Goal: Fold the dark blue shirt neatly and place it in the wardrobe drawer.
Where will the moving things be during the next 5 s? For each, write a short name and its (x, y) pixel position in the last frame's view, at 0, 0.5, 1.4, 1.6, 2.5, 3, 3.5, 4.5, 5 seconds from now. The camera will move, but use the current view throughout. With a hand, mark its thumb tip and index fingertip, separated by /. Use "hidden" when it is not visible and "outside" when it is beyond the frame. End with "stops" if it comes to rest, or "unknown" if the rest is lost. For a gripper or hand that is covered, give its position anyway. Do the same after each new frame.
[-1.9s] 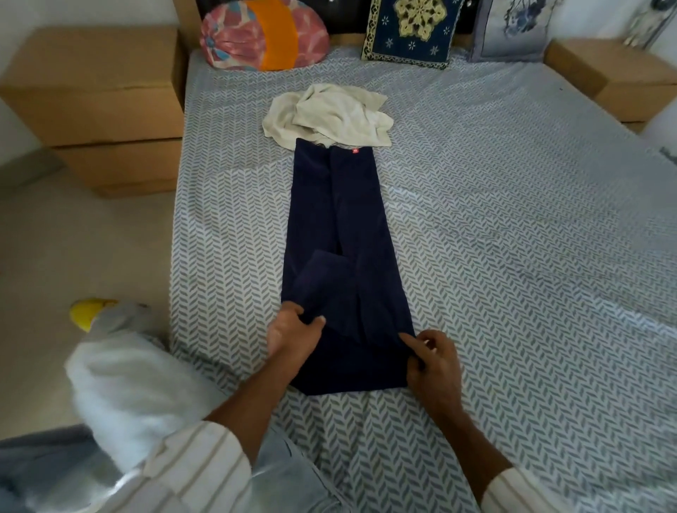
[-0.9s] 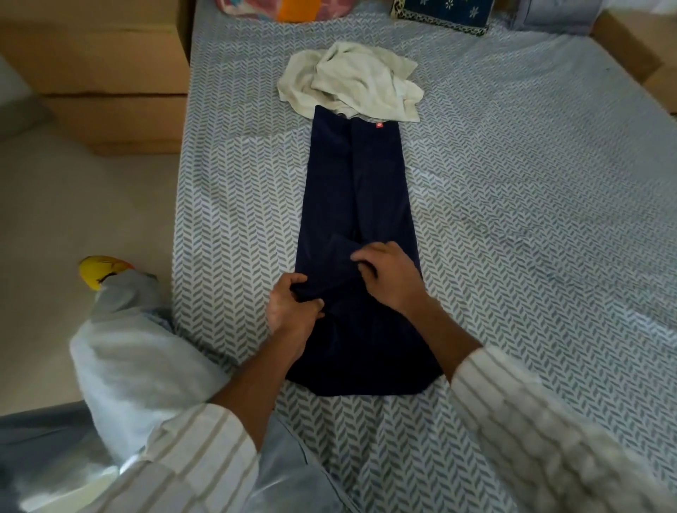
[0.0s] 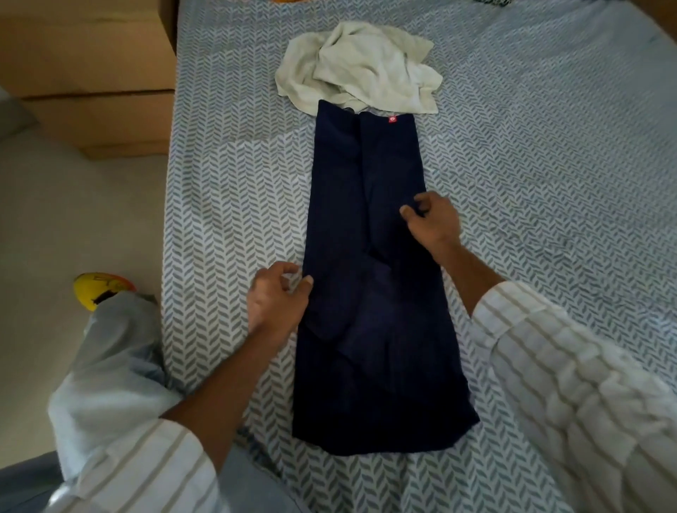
dark blue t-shirt: (372, 286) (368, 259) (374, 250) (375, 247) (372, 250) (373, 254) (373, 283) (376, 299) (378, 297)
left hand: (308, 277)/(296, 269) (325, 151)/(317, 156) (338, 117)/(326, 120) (333, 121)/(326, 118) (331, 170)/(331, 168) (331, 154)/(329, 152) (310, 202)/(319, 197) (325, 195)/(309, 198) (331, 182)/(326, 178)
right hand: (397, 209)/(411, 202) (397, 138)/(410, 143) (403, 111)/(409, 125) (411, 124)/(414, 131) (417, 118)/(415, 142) (403, 144)/(404, 136) (435, 216)/(430, 205) (428, 196)/(436, 197) (413, 185)/(417, 185)

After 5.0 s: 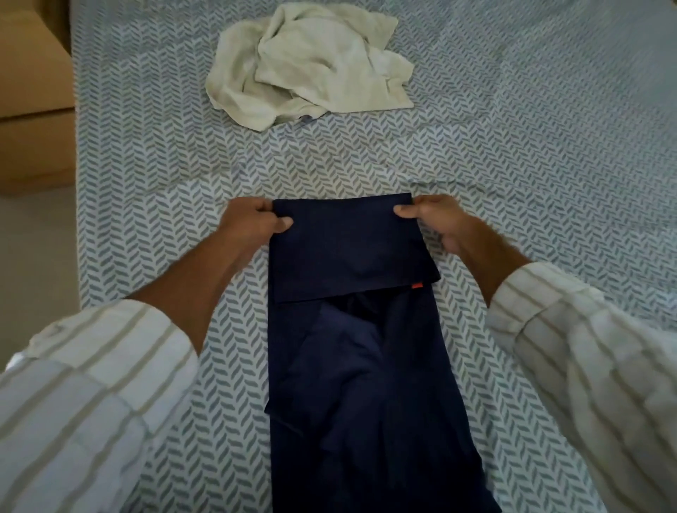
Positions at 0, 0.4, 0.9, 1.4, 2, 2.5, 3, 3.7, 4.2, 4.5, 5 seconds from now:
dark blue t-shirt: (365, 360) (362, 405) (383, 490) (381, 471) (382, 462) (308, 314) (301, 401) (306, 392) (302, 401) (300, 393) (304, 358)
left hand: (290, 222)/(283, 217) (269, 297)/(263, 280) outside (280, 445)/(267, 408) (314, 429)/(309, 385) (190, 330)/(181, 291) (198, 500)/(236, 472) (224, 373)/(201, 346) (203, 389)/(201, 359) (199, 349)/(203, 327) (211, 328)/(203, 349)
right hand: (391, 213)/(396, 210) (432, 246)/(431, 239) outside (448, 413)/(458, 382) (441, 404)/(427, 374) (438, 313)/(424, 259) (392, 467)/(369, 455) (377, 358)/(377, 315) (387, 350)/(378, 330) (386, 314)/(378, 302) (375, 284)/(390, 288)

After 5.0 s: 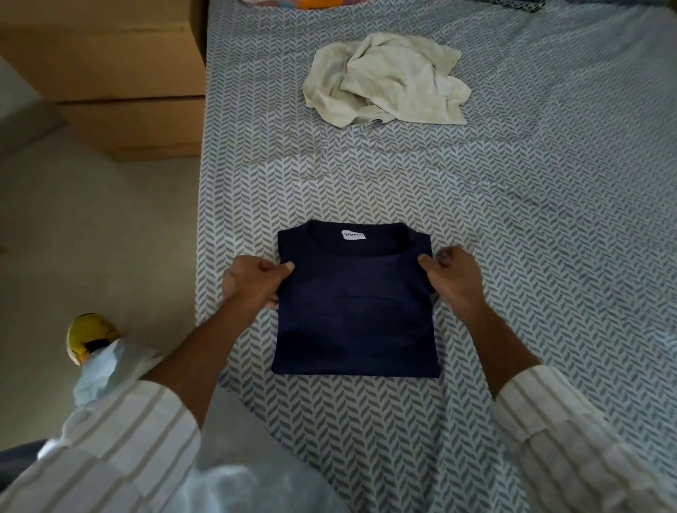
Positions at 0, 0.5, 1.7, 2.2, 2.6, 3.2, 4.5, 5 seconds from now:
dark blue t-shirt: (357, 301) (358, 304) (332, 313) outside outside hidden hidden hidden
left hand: (293, 264)/(282, 280) (309, 287)/(294, 287) (287, 283)/(288, 268) outside outside unknown
right hand: (421, 254)/(431, 260) (401, 270)/(411, 272) (378, 263)/(376, 251) (123, 256)/(112, 225) outside unknown

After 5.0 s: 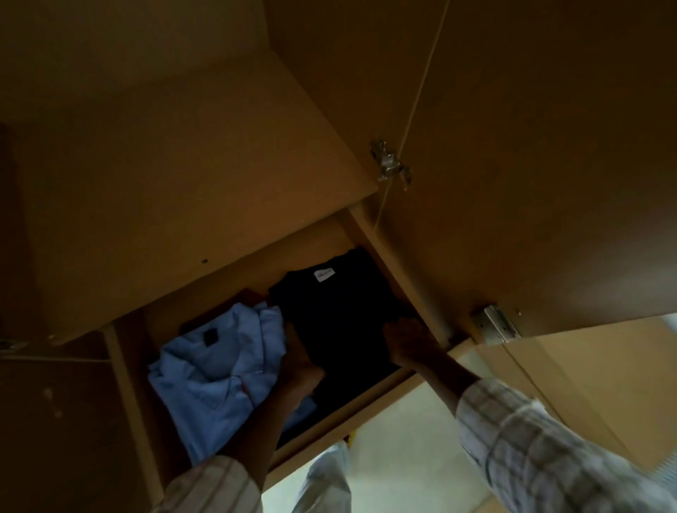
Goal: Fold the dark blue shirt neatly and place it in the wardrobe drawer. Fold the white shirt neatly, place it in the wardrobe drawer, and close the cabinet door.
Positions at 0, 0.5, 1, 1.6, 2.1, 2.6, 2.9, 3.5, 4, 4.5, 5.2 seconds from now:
dark blue t-shirt: (341, 326) (339, 334) (380, 395) hidden hidden hidden hidden hidden hidden hidden hidden
right hand: (390, 344)/(386, 330) (390, 335)/(384, 334) outside outside outside outside outside outside outside outside outside

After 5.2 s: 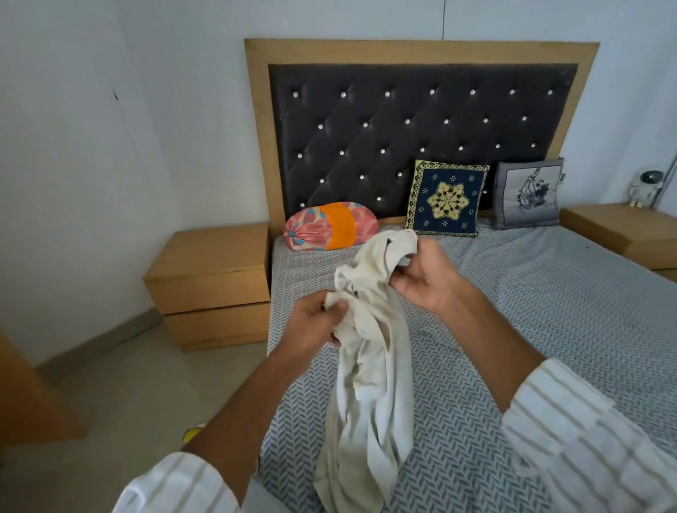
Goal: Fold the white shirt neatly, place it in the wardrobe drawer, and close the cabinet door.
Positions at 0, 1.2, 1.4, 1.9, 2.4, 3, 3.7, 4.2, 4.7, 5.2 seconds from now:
off-white t-shirt: (370, 365) (388, 392) (372, 377) (369, 374) (372, 340) (371, 330) (381, 338) (391, 340) (402, 344) (393, 245)
left hand: (343, 302)/(349, 303) (396, 303)/(391, 303) (368, 272)/(364, 269) (394, 277)/(403, 256) (369, 241)/(359, 242) (346, 237)/(338, 233) (315, 281)/(327, 266) (319, 251)/(312, 252) (315, 270)/(319, 270) (329, 134)/(338, 132)
right hand: (394, 240)/(380, 245) (417, 324)/(410, 306) (430, 329)/(436, 326) (403, 264)/(413, 241) (423, 248)/(414, 251) (451, 273)/(445, 253) (469, 259)/(455, 254) (461, 276)/(476, 289) (481, 297)/(487, 301) (489, 149)/(491, 143)

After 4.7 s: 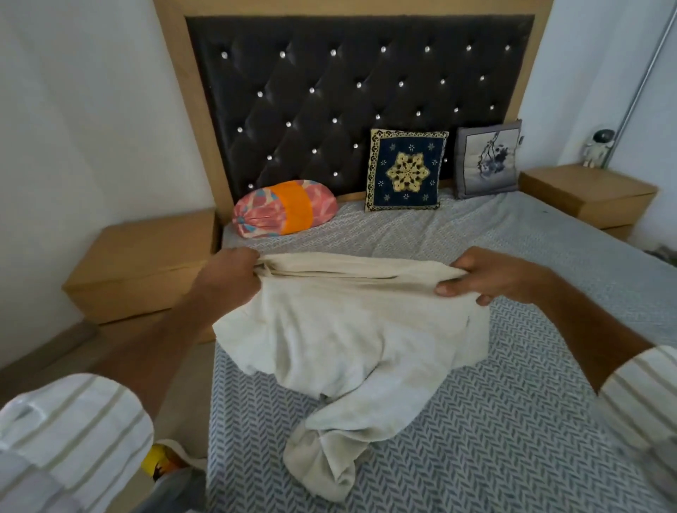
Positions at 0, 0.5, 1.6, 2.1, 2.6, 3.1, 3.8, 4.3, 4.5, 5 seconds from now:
off-white t-shirt: (358, 344) (343, 225) (360, 376) (357, 400) (357, 396) (363, 395) (363, 395) (371, 394) (374, 395) (365, 390)
left hand: (246, 274)/(252, 272) (247, 102)/(260, 99) (277, 474)/(272, 465) outside outside outside outside/(473, 510) outside/(449, 492) (300, 436)/(307, 424) (238, 421)/(238, 411)
right hand: (437, 290)/(444, 294) (440, 115)/(443, 107) (471, 483)/(474, 472) outside (491, 437)/(498, 439) (548, 473)/(548, 472) (501, 451)/(511, 446) (495, 427)/(516, 416) (377, 429)/(376, 422) (251, 480)/(256, 476)

